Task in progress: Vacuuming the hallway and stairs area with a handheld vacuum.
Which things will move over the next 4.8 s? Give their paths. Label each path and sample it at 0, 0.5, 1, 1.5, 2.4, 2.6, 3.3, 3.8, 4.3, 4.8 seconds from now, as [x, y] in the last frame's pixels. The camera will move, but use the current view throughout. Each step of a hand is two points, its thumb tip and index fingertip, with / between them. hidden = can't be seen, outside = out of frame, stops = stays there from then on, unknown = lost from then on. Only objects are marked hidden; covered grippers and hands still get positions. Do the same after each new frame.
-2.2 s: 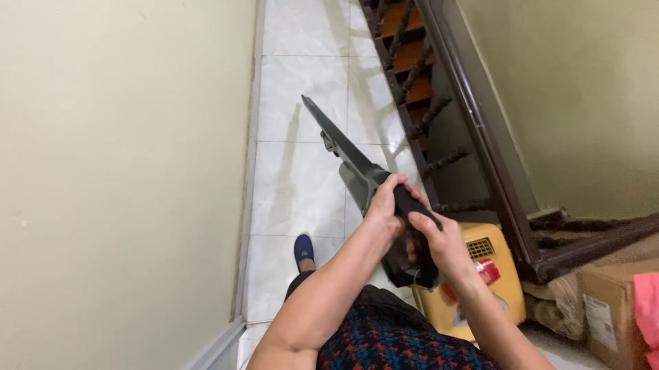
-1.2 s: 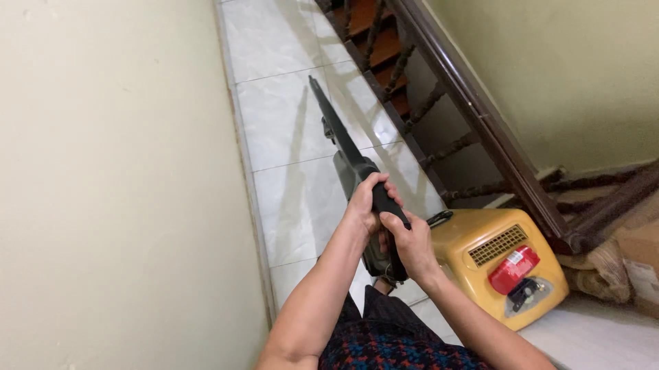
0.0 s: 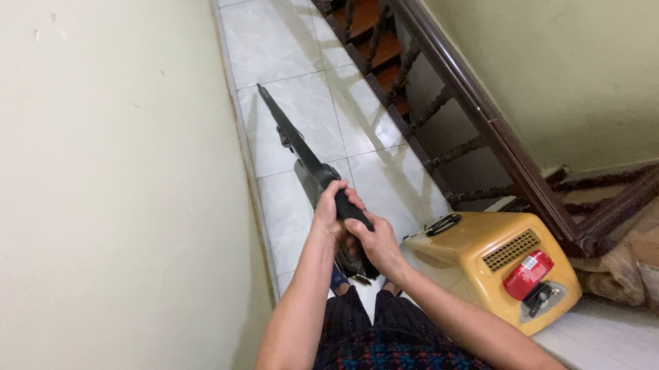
black handheld vacuum with narrow nozzle: [323, 179] [399, 199] [397, 221] [389, 255] [503, 286] [502, 279] [488, 267] [473, 224] [395, 135] [365, 109]
left hand: [345, 181]/[345, 191] [418, 207]/[416, 218] [420, 225]/[422, 239] [411, 251]/[411, 261] [517, 291]/[511, 302] [514, 284]/[508, 296] [503, 269]/[499, 280] [491, 232]/[486, 243] [414, 143]/[411, 153] [388, 116]/[388, 127]
right hand: [349, 222]/[350, 232] [414, 252]/[412, 266] [434, 274]/[432, 288] [437, 302]/[432, 313] [531, 353]/[517, 360] [527, 343]/[514, 352] [523, 328]/[508, 335] [496, 280]/[490, 291] [419, 176]/[416, 190] [396, 144]/[393, 161]

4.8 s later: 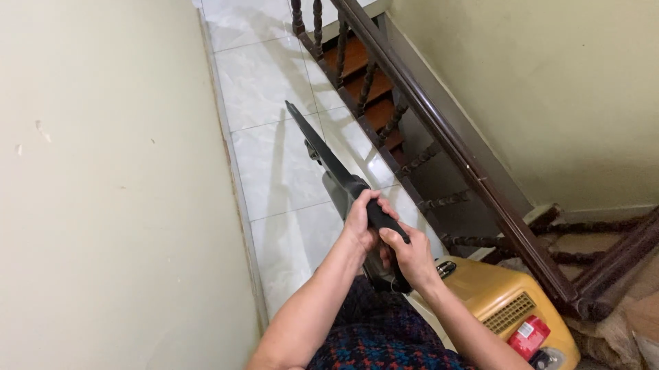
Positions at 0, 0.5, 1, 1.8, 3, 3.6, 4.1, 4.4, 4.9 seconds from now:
black handheld vacuum with narrow nozzle: [354, 188] [395, 151] [401, 116] [353, 107] [314, 106] [371, 180] [409, 245] [411, 281] [425, 326]
left hand: [377, 190]/[377, 202] [413, 154]/[412, 165] [417, 118]/[418, 131] [372, 107]/[375, 116] [338, 115]/[338, 124] [392, 186]/[389, 198] [426, 250]/[421, 260] [433, 289]/[427, 301] [448, 331]/[442, 342]
right hand: [385, 230]/[383, 244] [422, 185]/[419, 200] [435, 144]/[432, 160] [388, 124]/[389, 139] [335, 137]/[337, 152] [392, 223]/[389, 238] [426, 299]/[419, 312] [431, 343]/[420, 353] outside

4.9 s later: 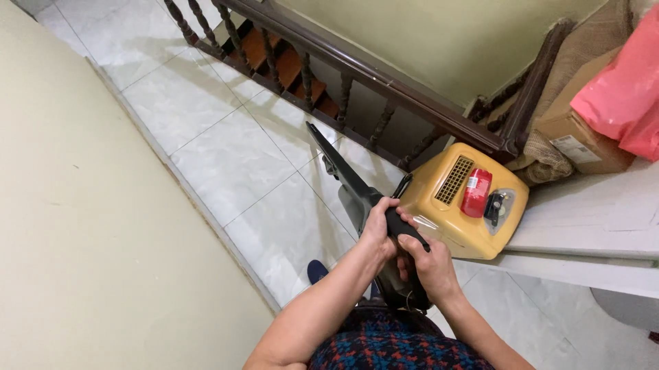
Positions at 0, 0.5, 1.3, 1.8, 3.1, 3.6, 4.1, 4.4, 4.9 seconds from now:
black handheld vacuum with narrow nozzle: [372, 199] [422, 212] [437, 222] [401, 234] [392, 250] [431, 227] [407, 206] [352, 185] [269, 177]
left hand: [397, 199]/[395, 209] [442, 211]/[441, 222] [454, 218]/[456, 230] [417, 222]/[422, 233] [410, 235]/[419, 245] [452, 221]/[455, 233] [430, 204]/[431, 214] [374, 183]/[376, 193] [295, 168]/[300, 179]
right hand: [406, 236]/[402, 254] [461, 252]/[455, 267] [483, 260]/[479, 275] [456, 262]/[458, 275] [456, 274]/[460, 284] [484, 266]/[482, 279] [451, 244]/[450, 260] [390, 217]/[392, 232] [306, 194]/[312, 207]

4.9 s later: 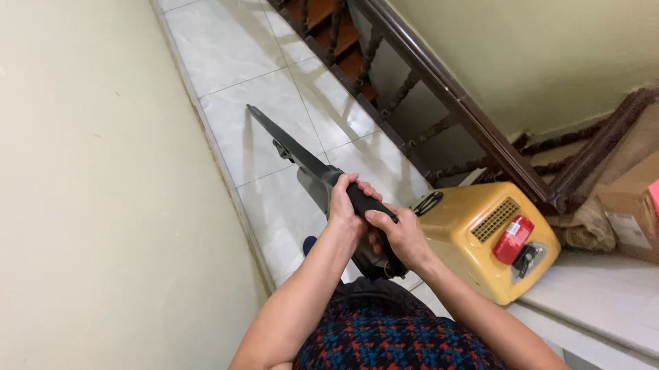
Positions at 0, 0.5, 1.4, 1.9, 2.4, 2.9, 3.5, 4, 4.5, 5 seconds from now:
black handheld vacuum with narrow nozzle: [329, 178] [324, 152] [370, 53] [347, 27] outside outside outside outside outside outside
left hand: [354, 173]/[356, 186] [350, 149]/[352, 162] [390, 61]/[390, 74] [367, 37]/[367, 49] outside outside outside outside outside outside
right hand: [372, 214]/[370, 225] [361, 183]/[361, 200] [399, 77]/[395, 96] [376, 49]/[374, 68] outside/[309, 14] outside outside outside outside outside

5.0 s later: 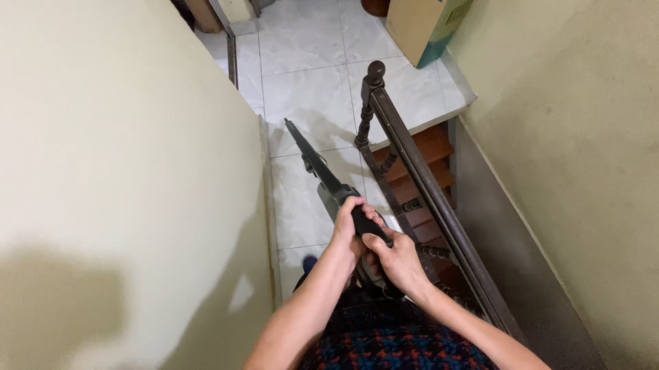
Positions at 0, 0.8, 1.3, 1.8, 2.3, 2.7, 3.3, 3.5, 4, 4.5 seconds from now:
black handheld vacuum with narrow nozzle: [344, 196] [306, 129] [270, 104] [261, 94] [269, 58] [291, 22] outside outside outside outside
left hand: [362, 197]/[364, 208] [325, 135]/[324, 147] [294, 110]/[295, 121] [285, 100]/[286, 108] [290, 69]/[290, 77] [311, 36]/[311, 45] [326, 3]/[327, 13] outside outside outside
right hand: [367, 237]/[366, 246] [321, 159]/[323, 172] [282, 126]/[285, 138] [275, 116]/[278, 129] [279, 72]/[283, 90] [302, 38]/[300, 55] [318, 2]/[318, 19] outside outside outside

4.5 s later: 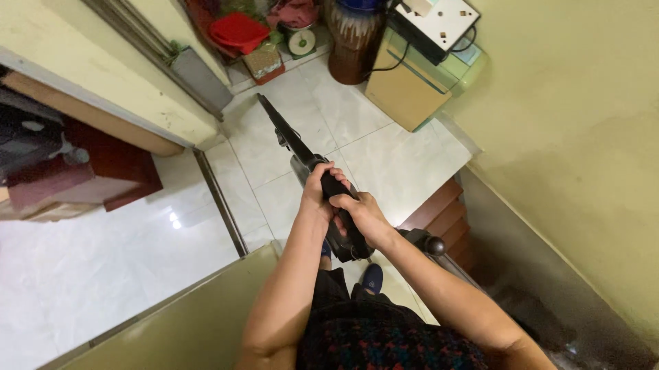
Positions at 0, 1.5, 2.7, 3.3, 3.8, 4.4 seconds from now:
black handheld vacuum with narrow nozzle: [314, 165] [356, 120] [329, 150] [303, 158] [301, 161] [289, 141]
left hand: [331, 161]/[330, 170] [371, 124]/[368, 132] [344, 149]/[342, 160] [318, 155]/[318, 164] [317, 157]/[317, 167] [305, 138]/[305, 148]
right hand: [335, 199]/[339, 216] [364, 153]/[362, 169] [347, 184]/[347, 197] [323, 189]/[326, 203] [321, 197]/[323, 206] [306, 176]/[313, 195]

